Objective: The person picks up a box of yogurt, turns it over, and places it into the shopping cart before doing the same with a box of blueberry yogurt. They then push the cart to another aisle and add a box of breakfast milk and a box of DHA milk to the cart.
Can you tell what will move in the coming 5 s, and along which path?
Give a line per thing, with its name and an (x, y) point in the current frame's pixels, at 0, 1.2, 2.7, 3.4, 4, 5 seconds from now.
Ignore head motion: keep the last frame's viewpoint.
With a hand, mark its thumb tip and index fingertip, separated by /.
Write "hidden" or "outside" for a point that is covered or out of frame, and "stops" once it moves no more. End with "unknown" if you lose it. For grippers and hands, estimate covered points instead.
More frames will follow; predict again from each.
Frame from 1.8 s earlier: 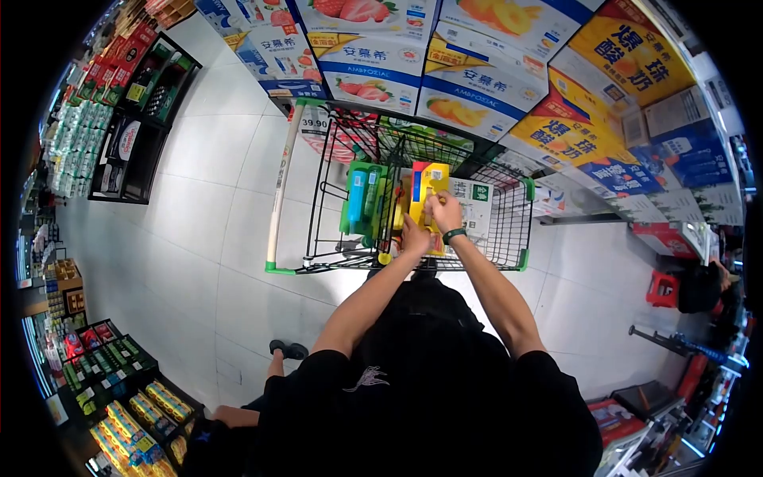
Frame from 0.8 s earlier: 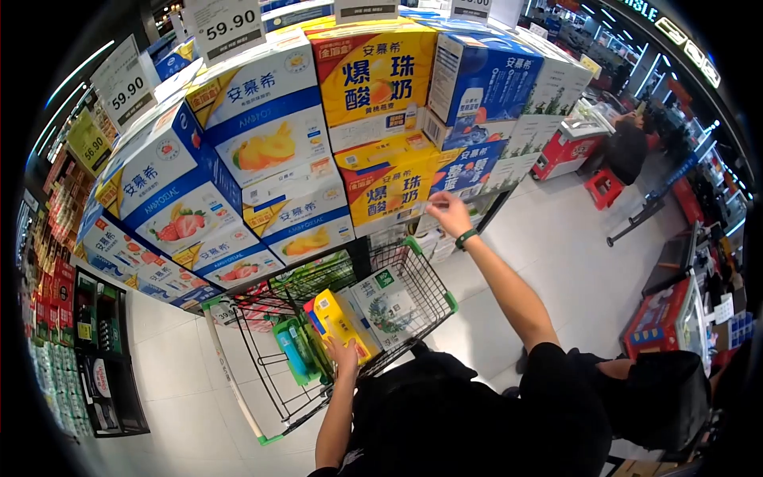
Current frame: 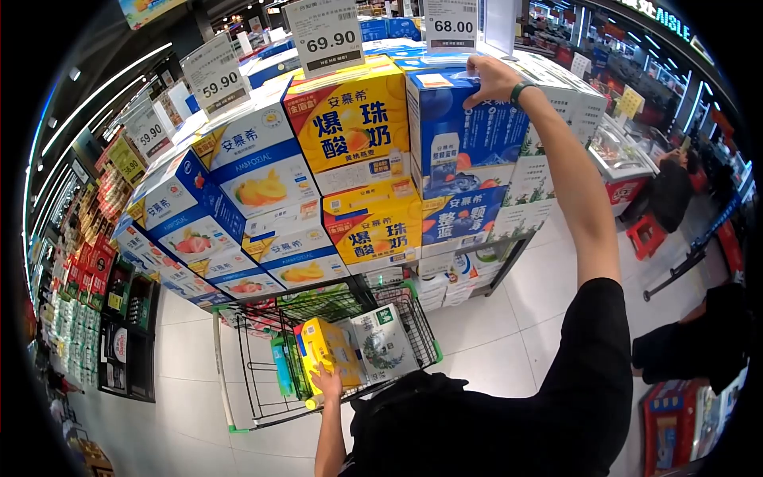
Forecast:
yellow yogurt box: (329, 354) (205, 361) stops
blue blueberry yogurt box: (467, 125) (345, 291) (271, 313) (261, 331) (281, 332) (311, 351)
left hand: (340, 368)/(320, 362) (356, 382)/(372, 363) (280, 377)/(303, 362) (309, 388)/(300, 372) (314, 352)/(323, 339) (337, 366)/(333, 359)
right hand: (468, 104)/(470, 69) (294, 201)/(313, 182) (261, 250)/(247, 213) (268, 236)/(260, 205) (300, 302)/(284, 292) (323, 341)/(328, 339)

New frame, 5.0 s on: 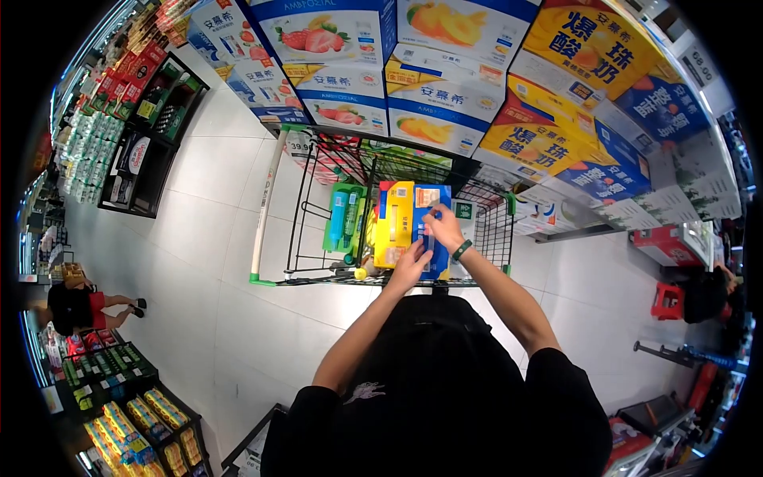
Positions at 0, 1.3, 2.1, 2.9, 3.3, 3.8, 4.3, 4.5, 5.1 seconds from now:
wire shopping cart with green trim: (393, 217) (399, 225) (417, 244) (431, 288) (424, 304) (423, 333) (432, 367) (437, 382) (427, 431)
yellow yogurt box: (395, 224) (395, 224) (422, 263) (439, 322) (407, 333) (398, 378) (417, 417) (424, 439) outside
blue blueberry yogurt box: (433, 229) (360, 264) (460, 266) (475, 328) (434, 343) (420, 391) (442, 420) (449, 440) outside
left hand: (430, 251)/(423, 239) outside (295, 268)/(288, 263) (320, 299)/(316, 283) (331, 313)/(341, 298) (351, 318)/(359, 309) (354, 358)/(367, 342) (353, 382)/(369, 363) (350, 409)/(370, 406)
right hand: (425, 216)/(428, 215) (438, 291)/(445, 287) (456, 316)/(459, 305) (401, 340)/(403, 337) (328, 326)/(359, 316) (343, 376)/(364, 373) (383, 421)/(386, 422) (387, 435)/(389, 435) (374, 459)/(375, 458)

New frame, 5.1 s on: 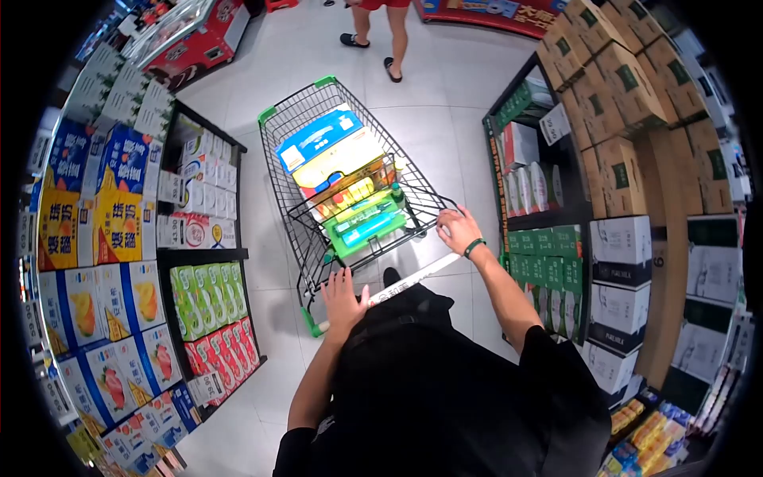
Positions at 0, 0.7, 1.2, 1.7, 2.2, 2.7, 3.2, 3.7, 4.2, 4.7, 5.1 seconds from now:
wire shopping cart with green trim: (348, 191) (421, 131) (461, 95) (477, 71) (484, 65) (493, 62) (498, 60) (498, 54) (491, 37) (493, 25) (499, 21)
yellow yogurt box: (339, 167) (456, 95) (498, 58) (515, 37) (519, 38) (528, 38) (530, 34) (531, 31) (520, 11) outside (519, 1)
blue blueberry yogurt box: (320, 137) (454, 69) (501, 41) (518, 24) (522, 27) (530, 28) (534, 25) (535, 22) (525, 4) stops
left hand: (365, 288)/(347, 268) (381, 218)/(376, 195) (417, 149)/(414, 132) (429, 104)/(428, 92) (437, 94)/(436, 83) (444, 86)/(443, 77) (450, 82)/(449, 74) (453, 71)/(451, 65) (450, 48)/(450, 43) (451, 24)/(453, 22) (456, 15)/(459, 15)
right hand: (440, 231)/(441, 229) (470, 207)/(473, 208) (493, 166)/(494, 172) (497, 133)/(497, 140) (498, 119)/(499, 125) (502, 113)/(503, 119) (509, 111)/(508, 116) (509, 100)/(510, 104) (502, 76)/(502, 82) (491, 53)/(491, 60) (488, 41)/(489, 46)

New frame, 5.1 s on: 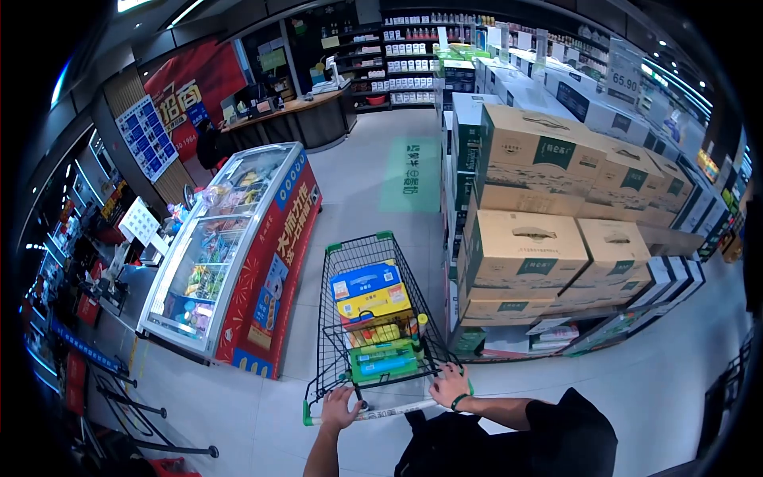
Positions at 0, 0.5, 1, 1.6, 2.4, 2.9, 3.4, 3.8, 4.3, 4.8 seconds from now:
wire shopping cart with green trim: (374, 320) (362, 282) (362, 251) (370, 224) (387, 193) (397, 173) (412, 173) (412, 176) (410, 169) (400, 140)
yellow yogurt box: (374, 306) (363, 271) (365, 239) (374, 215) (390, 186) (401, 168) (417, 170) (417, 173) (415, 166) (409, 155)
blue blueberry yogurt box: (366, 281) (361, 250) (368, 222) (377, 202) (391, 179) (403, 164) (419, 165) (420, 169) (416, 165) (409, 155)
left hand: (361, 403)/(352, 388) (327, 345)/(324, 332) (321, 294)/(320, 282) (335, 251)/(334, 244) (364, 204)/(362, 201) (375, 179)/(376, 180) (352, 166)/(353, 169) (358, 156)/(359, 159) (392, 135)/(393, 137) (412, 109)/(414, 109)
right hand: (431, 389)/(436, 385) (394, 344)/(399, 341) (376, 297)/(384, 300) (384, 253)/(391, 258) (389, 208)/(392, 214) (398, 185)/(409, 188) (422, 185)/(434, 188) (423, 187)/(433, 189) (419, 175)/(428, 174) (425, 100)/(429, 96)

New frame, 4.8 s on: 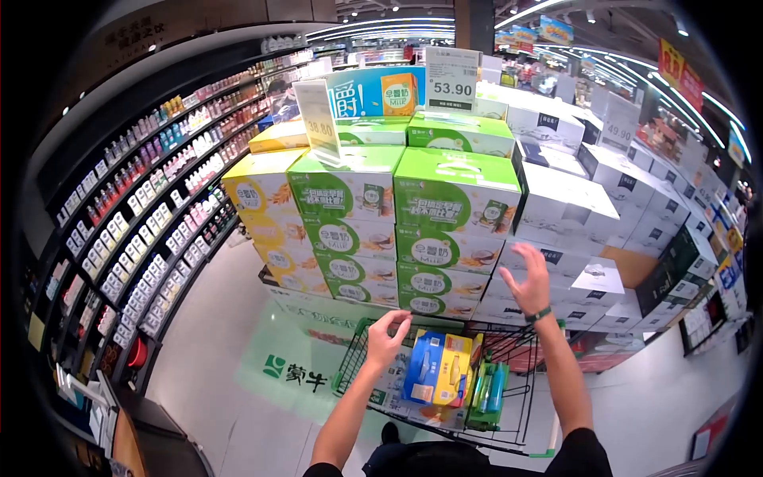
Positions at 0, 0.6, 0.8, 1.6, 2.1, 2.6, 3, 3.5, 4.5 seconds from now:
wire shopping cart with green trim: (447, 382) (447, 382) (447, 382) (447, 382) (447, 382) (447, 382) (447, 382) (447, 382) (417, 369)
green breakfast milk box: (457, 194) (456, 189) (456, 193) (451, 309) (406, 366) (354, 342) (355, 337) (370, 361) (371, 362)
left hand: (408, 322)/(409, 315) (377, 361)/(383, 359) (375, 364)/(381, 361) (392, 318)/(416, 310) (361, 365)/(383, 353) (328, 376)/(345, 364) (318, 407)/(330, 401) (304, 441)/(312, 436) (367, 398)/(365, 388)
right hand: (504, 271)/(516, 251) (457, 198)/(451, 157) (456, 199)/(463, 165) (439, 310)/(452, 260) (397, 353)/(408, 324) (371, 347)/(361, 324) (358, 336)/(355, 328) (373, 358)/(372, 355) (509, 388)/(519, 372)

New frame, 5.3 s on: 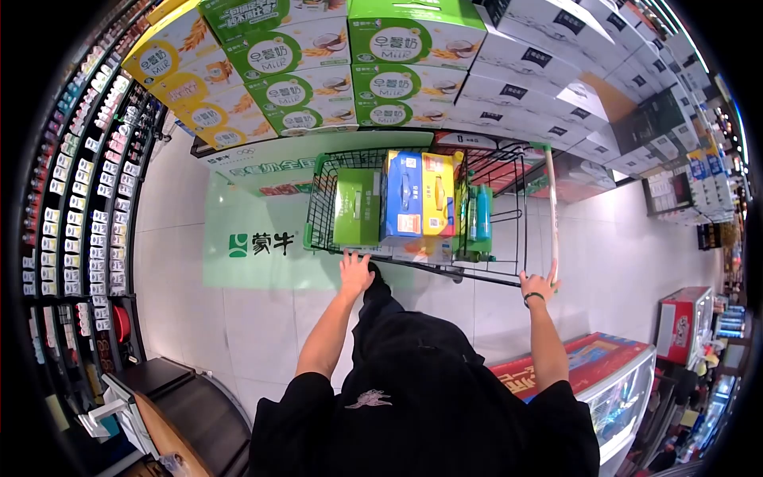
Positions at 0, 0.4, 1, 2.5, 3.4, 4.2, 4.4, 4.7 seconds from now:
wire shopping cart with green trim: (429, 205) (449, 234) (488, 283) (587, 330) (617, 321) (640, 317) (649, 306) (657, 292)
yellow yogurt box: (438, 194) (450, 219) (479, 272) (589, 314) (616, 315) (633, 309) (640, 302) (647, 293)
blue blueberry yogurt box: (404, 193) (414, 215) (442, 259) (594, 288) (625, 308) (639, 301) (643, 296) (649, 289)
green breakfast milk box: (358, 207) (372, 228) (408, 257) (597, 267) (637, 309) (648, 303) (653, 294) (658, 283)
left hand: (373, 275)/(369, 255) (393, 300)/(377, 273) (417, 298)/(406, 289) (510, 289)/(509, 290) (571, 280)/(566, 272) (599, 278)/(593, 267) (611, 275)/(603, 267) (619, 271)/(614, 264)
right hand: (524, 273)/(533, 284) (530, 300)/(537, 306) (532, 364)/(537, 368) (504, 345)/(508, 346) (568, 354)/(572, 358) (601, 343)/(603, 344) (608, 337)/(610, 337) (619, 330)/(620, 331)

